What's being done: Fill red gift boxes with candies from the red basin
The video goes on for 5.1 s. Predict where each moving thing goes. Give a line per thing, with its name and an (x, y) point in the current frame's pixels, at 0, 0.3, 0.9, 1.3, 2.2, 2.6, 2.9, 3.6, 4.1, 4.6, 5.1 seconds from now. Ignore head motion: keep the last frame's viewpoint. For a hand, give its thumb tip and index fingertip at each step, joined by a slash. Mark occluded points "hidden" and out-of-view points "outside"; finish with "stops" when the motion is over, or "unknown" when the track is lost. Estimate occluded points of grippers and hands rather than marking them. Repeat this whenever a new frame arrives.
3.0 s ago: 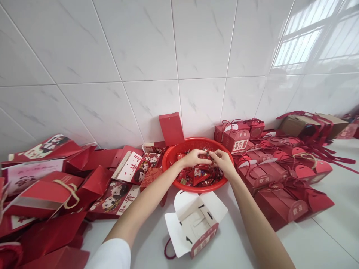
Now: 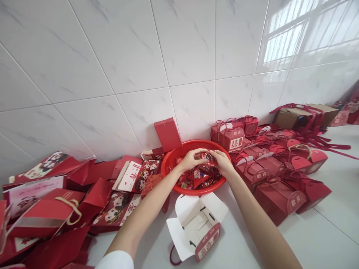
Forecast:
left hand: (208, 161)/(209, 152) (196, 148)/(197, 145) (194, 165)/(196, 156) (194, 161)/(196, 155) (200, 157)/(198, 154) (199, 156)/(198, 153) (200, 150)/(198, 147) (203, 151)/(203, 142) (201, 148)/(202, 148) (199, 152)/(202, 149) (198, 163)/(199, 159)
right hand: (207, 150)/(210, 154) (211, 146)/(214, 149) (216, 149)/(214, 147) (215, 152)/(215, 147) (213, 152)/(213, 148) (209, 153)/(211, 150) (208, 153)/(210, 150) (207, 152)/(209, 151) (206, 153)/(208, 152) (205, 154)/(208, 152) (211, 149)/(215, 149)

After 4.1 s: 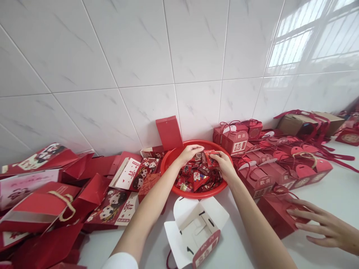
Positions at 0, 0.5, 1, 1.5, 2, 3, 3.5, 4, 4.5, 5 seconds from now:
left hand: (204, 149)/(205, 149) (201, 153)/(204, 151) (198, 165)/(200, 161) (203, 162)/(203, 158) (204, 166)/(203, 164) (194, 158)/(198, 154) (188, 154)/(194, 156) unknown
right hand: (208, 155)/(211, 154) (208, 156)/(211, 154) (215, 151)/(218, 152) stops

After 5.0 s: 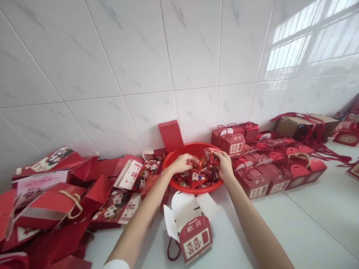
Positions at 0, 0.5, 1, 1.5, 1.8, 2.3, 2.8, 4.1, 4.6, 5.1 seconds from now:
red gift box with cord handles: (191, 228) (191, 228) (191, 228) (191, 228) (196, 229) (198, 233) (195, 236) (193, 238) (195, 237) (195, 236)
handful of red wrapped candies: (212, 156) (211, 157) (212, 157) (215, 158) (209, 164) (188, 207) (190, 214) hidden hidden hidden
left hand: (195, 167)/(198, 164) (201, 168)/(204, 165) (202, 170)/(205, 166) (196, 174)/(192, 181) (186, 212)/(190, 198) (175, 240)/(179, 217) (174, 243)/(183, 216) (184, 248)/(197, 214) (186, 240)/(190, 233) (183, 241)/(184, 232)
right hand: (214, 152)/(217, 153) (214, 152)/(216, 152) (214, 152)/(216, 152) (214, 151)/(217, 153) (207, 159)/(208, 157) (187, 211)/(182, 208) (190, 225)/(185, 227) (189, 259)/(189, 235) (195, 238)/(202, 220) unknown

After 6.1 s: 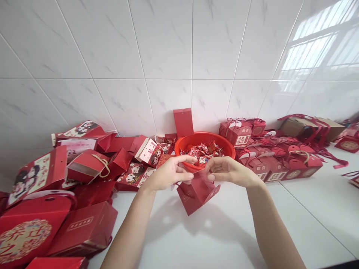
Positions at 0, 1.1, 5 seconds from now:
red gift box with cord handles: (198, 192) (209, 194) hidden
left hand: (194, 177)/(198, 163) (211, 189)/(204, 182) (236, 222)/(232, 223)

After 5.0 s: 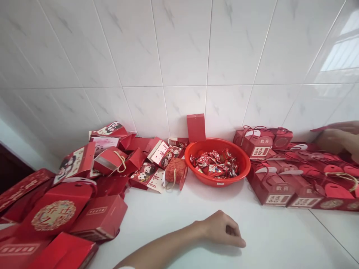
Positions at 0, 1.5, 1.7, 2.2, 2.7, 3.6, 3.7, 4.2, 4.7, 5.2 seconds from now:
cream and red cartoon couple gift box: (161, 154) (203, 206) (204, 207) (210, 200) (209, 203) (206, 199) stops
handful of red wrapped candies: hidden hidden hidden hidden hidden (216, 154) (218, 154) (227, 153) (219, 154) (233, 153)
left hand: (244, 247)/(239, 247) (206, 179)/(207, 185) (203, 182)/(199, 191) (203, 183)/(208, 188) (206, 182)/(206, 188) (210, 155)/(215, 155) (215, 156)/(218, 155) (205, 170)/(206, 164) (221, 162)/(218, 153) (212, 157)/(214, 157)

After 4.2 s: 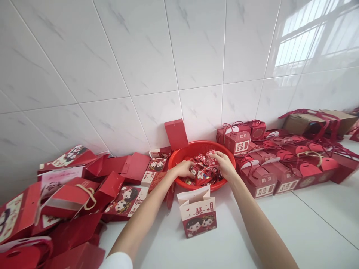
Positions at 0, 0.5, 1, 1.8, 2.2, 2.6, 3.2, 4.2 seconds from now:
handful of red wrapped candies: (211, 157) (204, 160) (217, 155) (218, 155) (216, 154) (215, 155) (204, 158) (209, 192)
left hand: (194, 178)/(193, 171) (207, 168)/(203, 158) (198, 164)/(200, 163) (196, 175)/(201, 177) (192, 162)/(197, 161) (197, 172)/(202, 170) (192, 157)/(194, 154) (205, 231)/(206, 198)
right hand: (208, 154)/(211, 157) (205, 158)/(203, 158) (215, 149)/(218, 151) (216, 150)/(217, 150) (215, 150)/(216, 150) (215, 150)/(215, 150) (204, 153)/(203, 152) (204, 196)/(205, 196)

